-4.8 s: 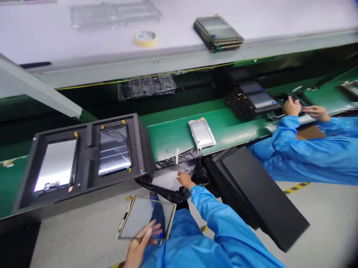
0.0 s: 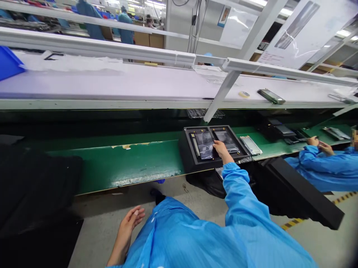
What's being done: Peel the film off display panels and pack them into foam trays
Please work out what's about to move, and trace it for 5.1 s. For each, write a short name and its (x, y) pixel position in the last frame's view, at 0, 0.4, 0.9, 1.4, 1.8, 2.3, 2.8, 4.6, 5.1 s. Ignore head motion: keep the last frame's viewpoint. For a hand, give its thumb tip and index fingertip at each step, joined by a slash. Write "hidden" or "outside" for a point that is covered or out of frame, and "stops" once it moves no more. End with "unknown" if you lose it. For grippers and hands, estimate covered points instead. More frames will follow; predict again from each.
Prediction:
black foam tray: hidden hidden outside outside outside (13, 206) (149, 202) (194, 133) hidden
left hand: (139, 209)/(140, 207) (134, 219)/(135, 216) (132, 219)/(135, 215) outside/(111, 257) outside outside (68, 261)/(74, 246) (196, 128)/(190, 130) (157, 199)/(156, 204)

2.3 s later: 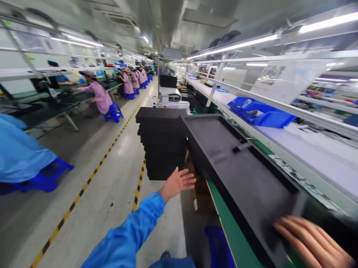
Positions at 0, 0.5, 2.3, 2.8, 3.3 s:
black foam tray: (235, 179) outside hidden hidden hidden
left hand: (178, 167)/(188, 173) (210, 218)/(212, 217) unknown

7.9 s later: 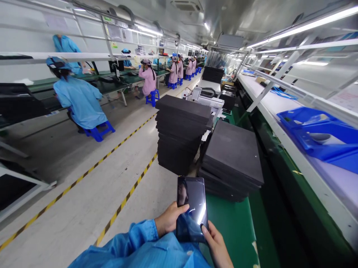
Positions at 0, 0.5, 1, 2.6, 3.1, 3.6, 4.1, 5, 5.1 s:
glossy black display panel: (192, 209) (189, 209) (189, 206) hidden (191, 184) (186, 184) (178, 225) hidden hidden
silver-backed display panel: hidden hidden hidden hidden hidden (274, 221) (216, 267) hidden hidden
left hand: (190, 207)/(192, 205) (188, 205)/(190, 203) (187, 200)/(188, 196) unknown
right hand: (203, 227)/(197, 221) (204, 230)/(197, 231) (203, 227)/(194, 229) unknown

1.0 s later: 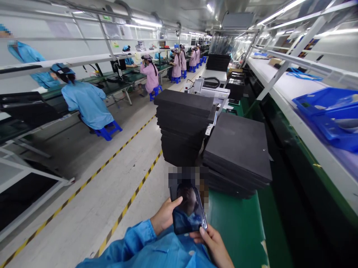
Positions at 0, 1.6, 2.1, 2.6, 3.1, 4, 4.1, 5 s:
glossy black display panel: (187, 204) hidden (192, 181) (187, 181) (177, 222) hidden hidden hidden
silver-backed display panel: hidden hidden hidden (287, 217) (214, 267) hidden hidden hidden

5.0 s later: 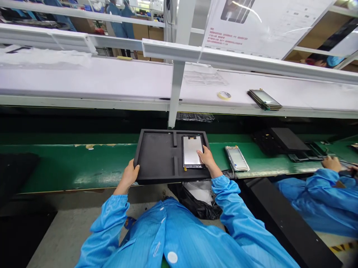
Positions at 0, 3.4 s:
black foam tray: (172, 154) (180, 158)
left hand: (138, 165)/(136, 158) (190, 248)/(186, 238)
right hand: (197, 150)/(200, 145) (212, 227)/(206, 217)

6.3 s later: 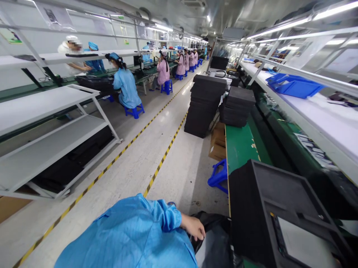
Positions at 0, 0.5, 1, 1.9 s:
left hand: (201, 241)/(203, 242) (201, 238)/(203, 238) outside/(205, 265) outside

